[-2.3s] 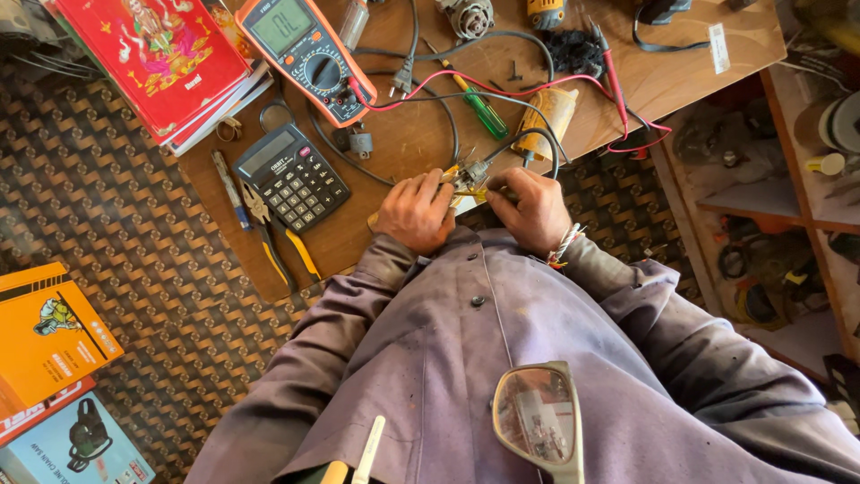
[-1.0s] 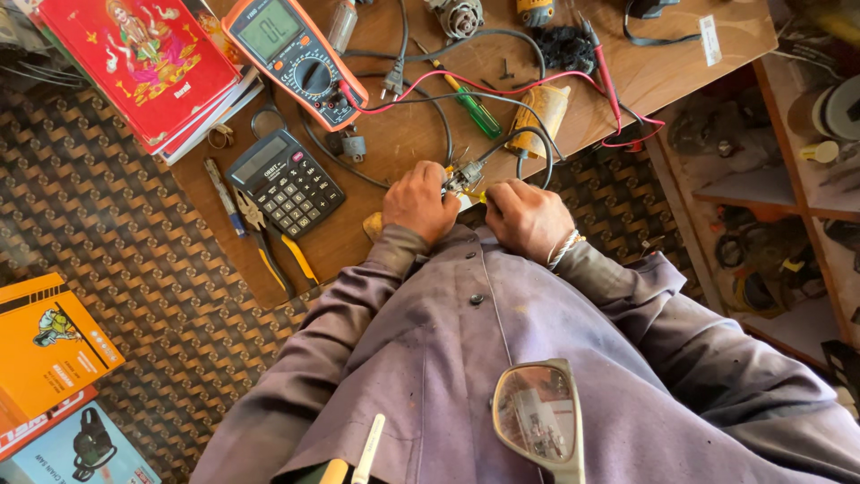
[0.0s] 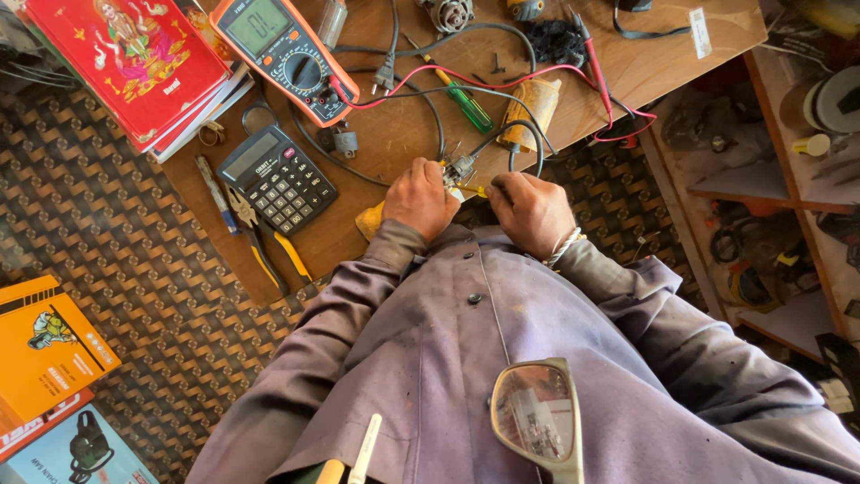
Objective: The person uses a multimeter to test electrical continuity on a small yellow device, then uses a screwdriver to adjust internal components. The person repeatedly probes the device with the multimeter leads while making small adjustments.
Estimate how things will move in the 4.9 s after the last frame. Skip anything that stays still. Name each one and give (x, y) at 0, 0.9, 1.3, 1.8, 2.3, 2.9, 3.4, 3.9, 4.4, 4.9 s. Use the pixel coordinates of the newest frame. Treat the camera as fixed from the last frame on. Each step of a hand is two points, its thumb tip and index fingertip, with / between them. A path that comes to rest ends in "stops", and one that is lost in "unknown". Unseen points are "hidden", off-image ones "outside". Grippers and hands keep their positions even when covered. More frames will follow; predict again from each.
small yellow screwdriver: (482, 192) (478, 190) (490, 193) (501, 187) (542, 181) (520, 174) (507, 189) (504, 191) (439, 158) (433, 150)
yellow angle grinder body: (418, 202) (416, 202) (417, 203) (417, 202) (424, 201) (413, 193) (398, 202) (409, 209) (407, 203) (415, 203)
left hand: (450, 193)/(434, 176) (448, 191)/(434, 176) (443, 185)/(435, 173) (443, 182)/(436, 167) (430, 222)/(419, 174) (418, 217)/(395, 169) (406, 235)/(390, 181) (420, 224)/(402, 180) (413, 215)/(413, 180) (420, 217)/(416, 180)
right hand: (487, 191)/(496, 185) (482, 201)/(489, 194) (497, 200)/(502, 190) (510, 191)/(518, 182) (559, 195)/(546, 171) (514, 190)/(510, 179) (502, 205)/(498, 187) (478, 207)/(480, 195) (434, 166)/(421, 132) (438, 161)/(423, 126)

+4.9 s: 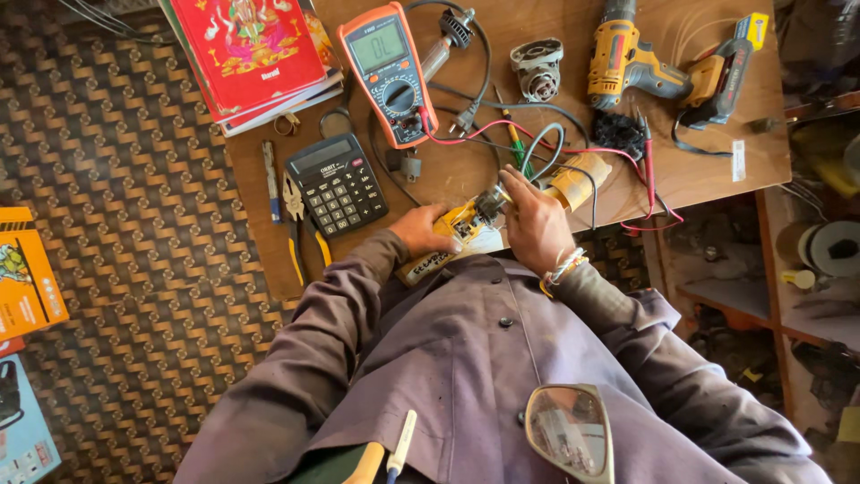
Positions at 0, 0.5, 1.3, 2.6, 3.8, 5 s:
small yellow screwdriver: (505, 195) (507, 193) (476, 205) (472, 190) (459, 214) (488, 232)
right hand: (507, 205)/(504, 171) (494, 218)/(486, 200) (478, 219)/(479, 209) (475, 206)/(477, 196) (468, 218)/(469, 214) (495, 235)/(494, 233)

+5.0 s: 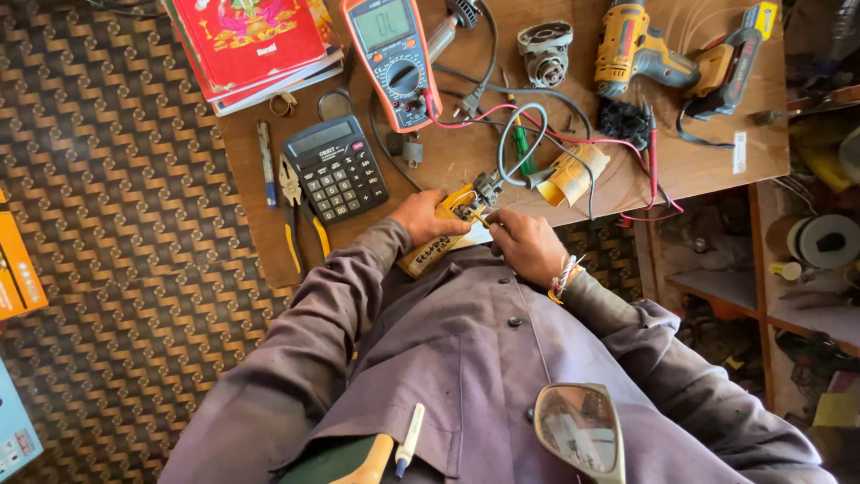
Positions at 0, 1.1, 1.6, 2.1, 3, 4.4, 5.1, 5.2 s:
small yellow screwdriver: (485, 223) (474, 213) (539, 203) (545, 210) (530, 212) (528, 206) stops
yellow angle grinder body: (441, 230) (442, 230) (441, 226) (439, 228) (452, 231) (459, 219) stops
left hand: (465, 231)/(450, 206) (468, 226)/(460, 207) (462, 219)/(459, 209) (450, 206)/(453, 207) (471, 236)/(460, 194) (478, 201)/(469, 203) (477, 207)/(467, 210) (479, 207)/(465, 213)
right hand: (493, 227)/(491, 225) (479, 228)/(483, 230) (517, 204)/(513, 201) (522, 213)/(513, 221) (510, 214)/(502, 217) (505, 207)/(501, 211) stops

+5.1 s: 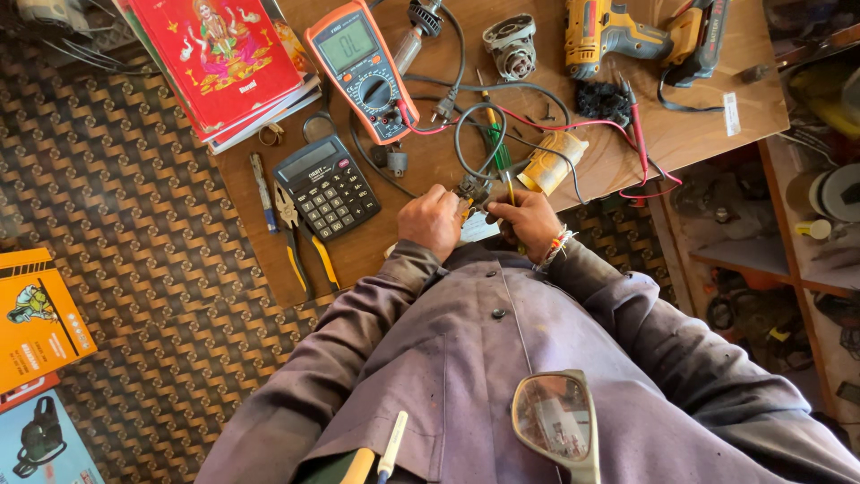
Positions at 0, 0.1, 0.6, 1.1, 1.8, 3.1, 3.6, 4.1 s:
small yellow screwdriver: (512, 200) (512, 200) (512, 200) (499, 198) (480, 193) (513, 194) (513, 195) (509, 201)
right hand: (491, 205)/(488, 210) (491, 205)/(488, 211) (490, 205)/(488, 210) (473, 209)/(471, 209) (463, 203)/(472, 200) (488, 203)/(487, 204) (489, 203)/(487, 205) (491, 212)/(488, 203)

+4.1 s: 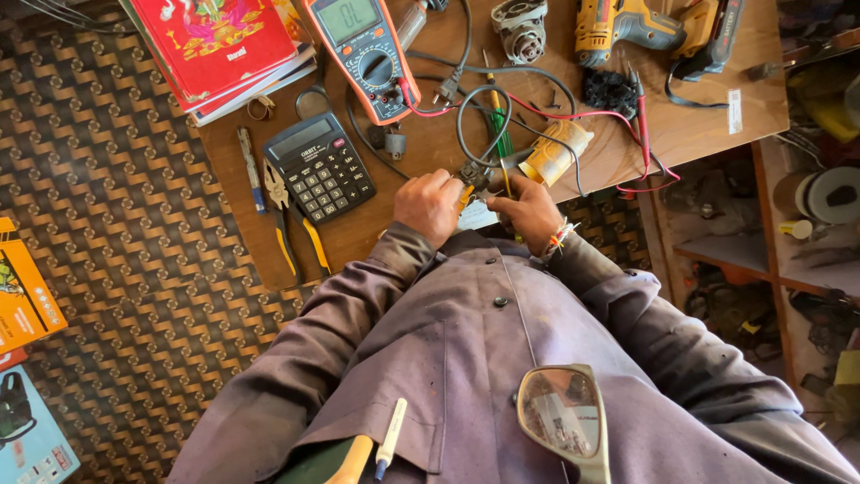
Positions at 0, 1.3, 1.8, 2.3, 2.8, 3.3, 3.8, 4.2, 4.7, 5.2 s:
small yellow screwdriver: (508, 190) (508, 197) (509, 194) (500, 191) (486, 183) stops
right hand: (489, 200)/(486, 191) (510, 217)/(501, 201) (509, 197)/(513, 185) (502, 195)/(501, 191) (493, 191)/(480, 172) (493, 185)/(490, 156) (490, 194)/(480, 175) stops

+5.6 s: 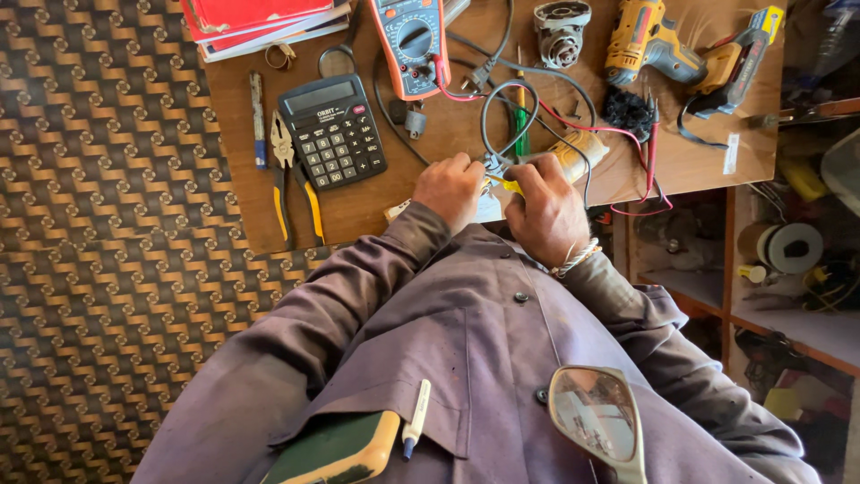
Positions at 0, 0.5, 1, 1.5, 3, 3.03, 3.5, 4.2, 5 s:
small yellow screwdriver: (512, 186) (513, 187) (508, 186) (508, 191) (509, 193) (508, 193) (503, 189) (507, 189) (494, 189)
right hand: (517, 198)/(510, 170) (517, 195)/(513, 173) (512, 201)/(507, 170) (507, 204)/(506, 172) (502, 201)/(521, 193) (503, 200)/(520, 193) (503, 196)/(518, 193) (510, 198)/(524, 196) (510, 205)/(516, 199)

